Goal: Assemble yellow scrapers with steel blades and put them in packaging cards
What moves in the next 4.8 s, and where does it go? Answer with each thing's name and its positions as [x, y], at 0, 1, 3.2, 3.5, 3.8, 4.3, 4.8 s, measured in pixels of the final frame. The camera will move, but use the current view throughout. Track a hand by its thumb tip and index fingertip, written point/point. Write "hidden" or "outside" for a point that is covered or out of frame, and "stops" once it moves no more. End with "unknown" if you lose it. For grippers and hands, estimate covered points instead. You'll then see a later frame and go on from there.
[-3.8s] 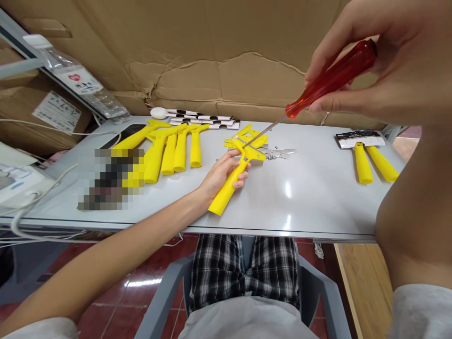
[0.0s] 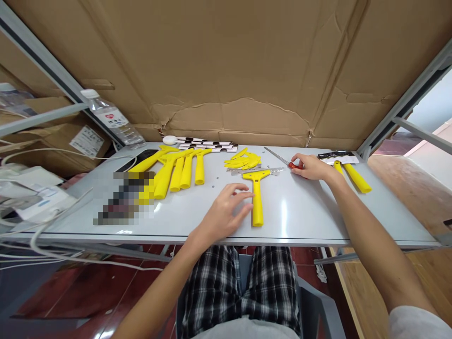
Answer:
black and white packaging card: hidden hidden [220, 145] [233, 163] [250, 188] [260, 193] [260, 196]
left hand: [249, 203]/[253, 197] [236, 204]/[238, 192] [214, 147]/[217, 145] unknown
right hand: [292, 170]/[292, 163] [276, 204]/[282, 187] [275, 206]/[278, 190] [276, 206]/[278, 190] [277, 204]/[277, 192] [268, 207]/[276, 187] [272, 207]/[279, 195]

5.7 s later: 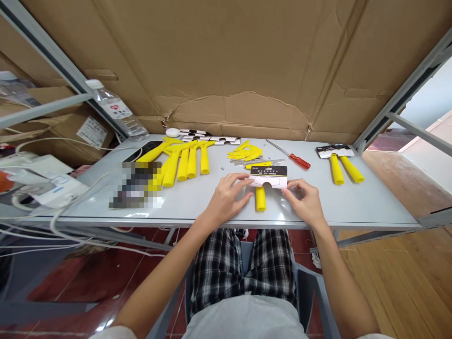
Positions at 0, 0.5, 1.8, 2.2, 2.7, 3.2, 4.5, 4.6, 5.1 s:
yellow scraper with steel blade: [261, 192] [261, 186] [257, 176] [258, 178] [260, 179] [259, 181] [257, 179] stops
black and white packaging card: [269, 176] [281, 175] [267, 198] [265, 201] [264, 205] [265, 199] [265, 193] stops
left hand: [250, 193]/[254, 184] [258, 210]/[265, 195] [253, 179]/[262, 180] [254, 178]/[261, 177] [254, 176]/[262, 176] [255, 180]/[262, 181] [251, 176]/[261, 170] [253, 189]/[263, 181] [259, 206]/[267, 199]
right hand: [283, 188]/[285, 190] [292, 185]/[296, 187] [279, 209]/[282, 211] unknown

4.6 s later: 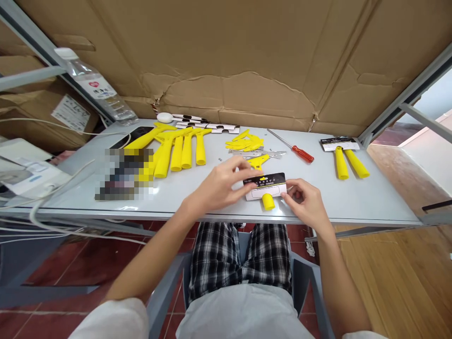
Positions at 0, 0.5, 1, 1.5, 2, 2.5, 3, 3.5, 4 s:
yellow scraper with steel blade: [259, 168] [259, 168] [264, 175] [268, 191] [268, 187] stops
black and white packaging card: [266, 186] [269, 186] [271, 185] [267, 175] [264, 163] stops
left hand: [254, 183]/[264, 174] [259, 200]/[267, 193] [263, 195]/[271, 190] [258, 183]/[266, 179] [254, 172]/[261, 169] [256, 170]/[263, 163] [239, 182]/[238, 166] [238, 185]/[237, 172] [238, 186]/[237, 173]
right hand: [283, 192]/[283, 186] [279, 196]/[284, 205] [270, 204]/[274, 200] [272, 209]/[275, 203] [273, 212]/[271, 197] [269, 211]/[272, 199] [289, 188]/[294, 171] [286, 188]/[291, 173] [278, 179]/[284, 178]

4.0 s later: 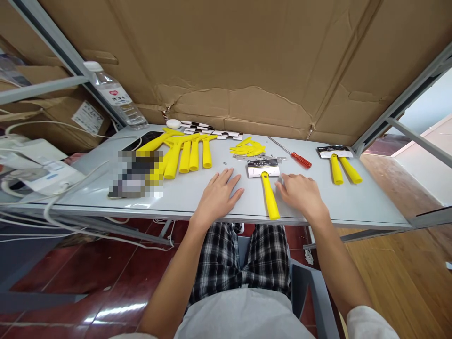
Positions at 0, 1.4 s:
yellow scraper with steel blade: [268, 188] [290, 180]
black and white packaging card: [263, 168] [277, 157]
right hand: [279, 182]/[283, 182] [285, 165]/[282, 161]

